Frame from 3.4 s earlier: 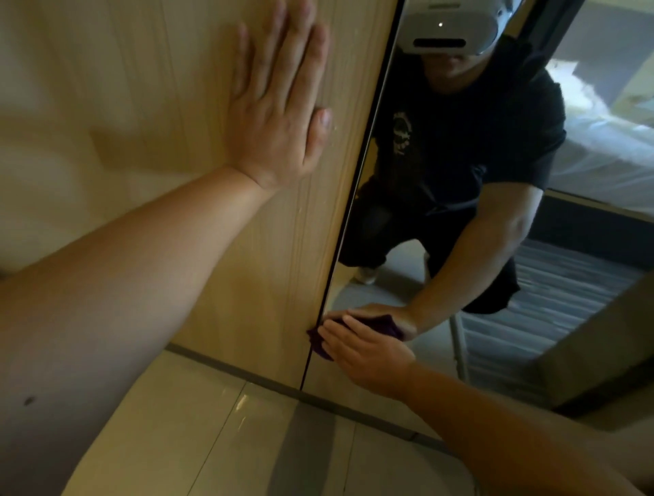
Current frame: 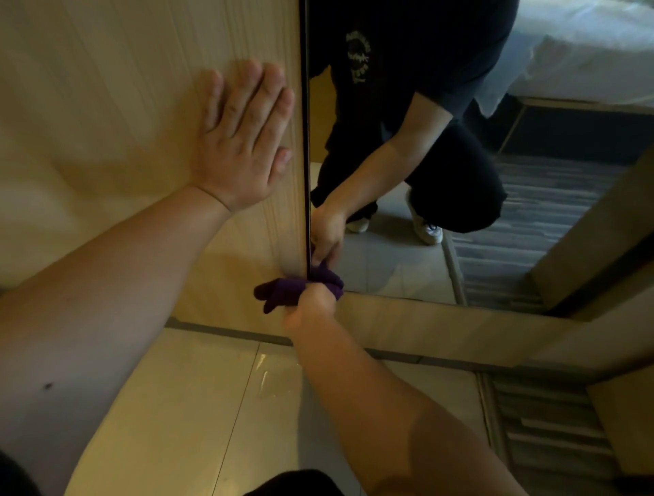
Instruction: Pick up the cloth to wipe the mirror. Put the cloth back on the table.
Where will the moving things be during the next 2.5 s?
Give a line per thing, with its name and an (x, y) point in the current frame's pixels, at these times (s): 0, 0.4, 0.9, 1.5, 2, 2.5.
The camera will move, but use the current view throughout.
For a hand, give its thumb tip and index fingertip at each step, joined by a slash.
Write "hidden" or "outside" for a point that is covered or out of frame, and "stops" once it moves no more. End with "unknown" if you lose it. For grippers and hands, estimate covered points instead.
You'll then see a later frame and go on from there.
purple cloth: (285, 292) (295, 336) outside hidden hidden hidden
left hand: (287, 141)/(284, 80) (280, 138)/(281, 75) outside unknown
right hand: (275, 259)/(293, 276) (303, 325)/(291, 324) outside/(609, 196) unknown

